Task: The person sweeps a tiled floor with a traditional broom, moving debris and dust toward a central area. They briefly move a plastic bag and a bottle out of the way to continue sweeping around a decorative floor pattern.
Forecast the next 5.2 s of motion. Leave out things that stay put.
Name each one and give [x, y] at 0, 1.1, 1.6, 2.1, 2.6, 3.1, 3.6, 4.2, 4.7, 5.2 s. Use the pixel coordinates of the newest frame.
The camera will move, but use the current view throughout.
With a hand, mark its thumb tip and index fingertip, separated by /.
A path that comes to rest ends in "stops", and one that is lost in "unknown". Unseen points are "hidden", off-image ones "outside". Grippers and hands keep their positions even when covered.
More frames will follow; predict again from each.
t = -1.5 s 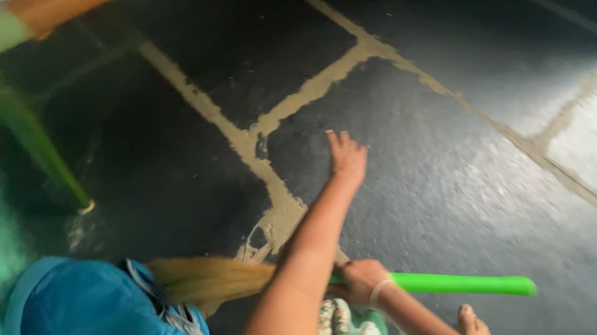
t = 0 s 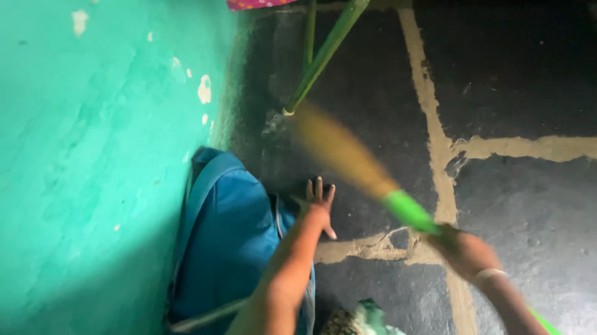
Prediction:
grass broom with green handle: [403, 207] [429, 178] [457, 145] [313, 114] [428, 75] outside [362, 186] [582, 331] outside outside
left hand: [334, 236]/[331, 184] [353, 223]/[341, 182] [357, 213]/[343, 178] [371, 208]/[358, 177] [359, 212]/[351, 180] [350, 205]/[346, 175] [379, 235]/[371, 197] [374, 238]/[370, 200] [365, 226]/[361, 192] [362, 226]/[358, 194]
right hand: [427, 237]/[432, 228] [425, 225]/[425, 224] [452, 176]/[449, 176] [341, 166]/[345, 158] [420, 121]/[420, 127] outside [355, 283]/[355, 277] outside outside outside

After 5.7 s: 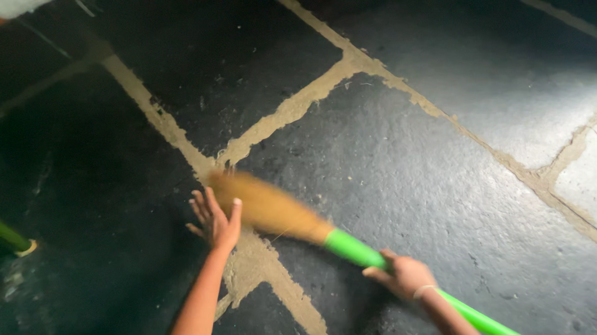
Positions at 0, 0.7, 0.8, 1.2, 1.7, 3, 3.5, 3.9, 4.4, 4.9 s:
grass broom with green handle: [350, 248] [311, 196] [339, 169] [316, 142] [489, 176] [515, 170] [330, 177] [537, 181] [248, 116] [491, 163]
left hand: [239, 203]/[205, 189] [313, 240]/[287, 194] [310, 243]/[284, 194] [291, 247]/[273, 198] [302, 231]/[270, 183] [299, 226]/[274, 168] [308, 205]/[295, 164] [314, 201]/[298, 159] [315, 223]/[300, 180] [296, 201]/[285, 151]
right hand: [368, 273]/[379, 252] [327, 216]/[340, 207] [351, 194]/[361, 193] [319, 179]/[328, 172] [470, 191]/[470, 202] [491, 176]/[487, 181] [352, 221]/[359, 209] [509, 208]/[512, 218] [265, 150]/[270, 149] [478, 188]/[471, 197]

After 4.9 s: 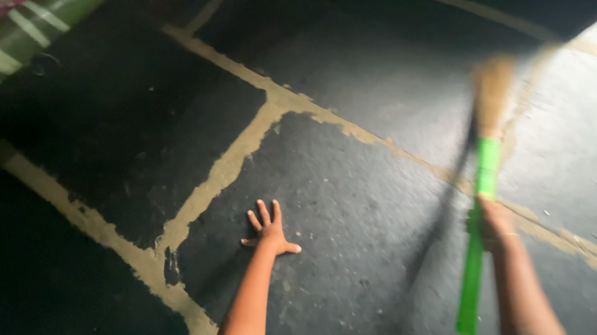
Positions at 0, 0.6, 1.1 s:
grass broom with green handle: [487, 163] [466, 249] [458, 223]
left hand: [299, 252]/[275, 200] [330, 195]/[333, 159] [354, 140]/[362, 100]
right hand: [480, 191]/[475, 201] [525, 318]/[532, 304] [505, 278]/[505, 269]

